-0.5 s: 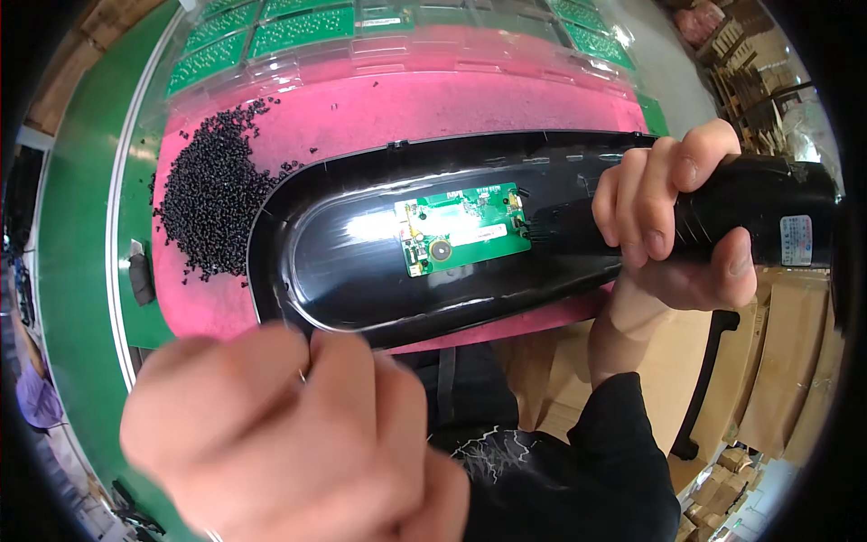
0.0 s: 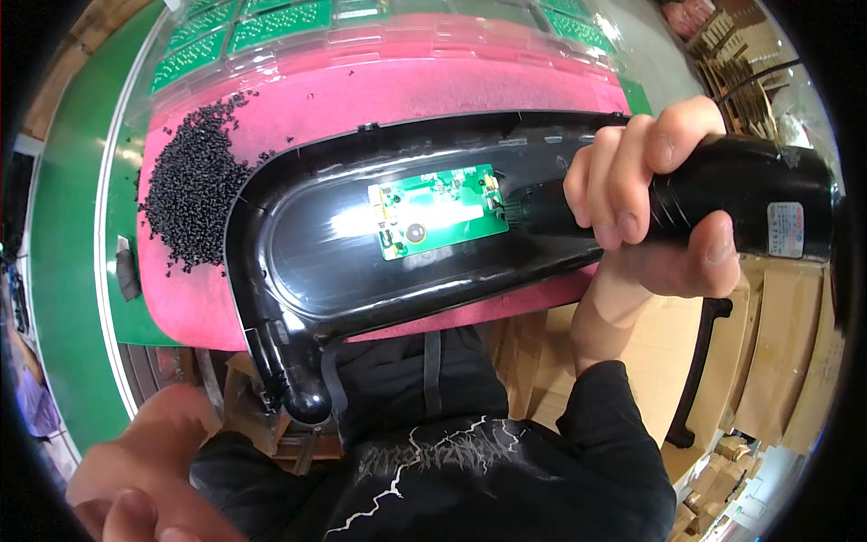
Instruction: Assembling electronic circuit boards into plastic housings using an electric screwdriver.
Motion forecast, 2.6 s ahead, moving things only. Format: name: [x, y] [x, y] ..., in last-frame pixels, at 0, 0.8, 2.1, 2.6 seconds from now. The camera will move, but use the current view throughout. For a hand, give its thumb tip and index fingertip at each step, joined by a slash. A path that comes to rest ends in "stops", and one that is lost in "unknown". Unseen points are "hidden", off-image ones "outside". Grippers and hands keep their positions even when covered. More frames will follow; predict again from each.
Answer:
black electric screwdriver: [684, 196] [578, 83] [513, 35] [513, 35]
black plastic housing with green circuit board: [471, 217] [486, 234] hidden hidden
black plastic housing: [696, 370] [696, 370] [674, 345] [662, 354]
left hand: outside [325, 358]/[309, 387] [51, 334]/[50, 295] [47, 288]/[53, 213]
right hand: [735, 227]/[660, 126] [626, 26]/[609, 36] [675, 368]/[692, 372] [682, 370]/[683, 374]

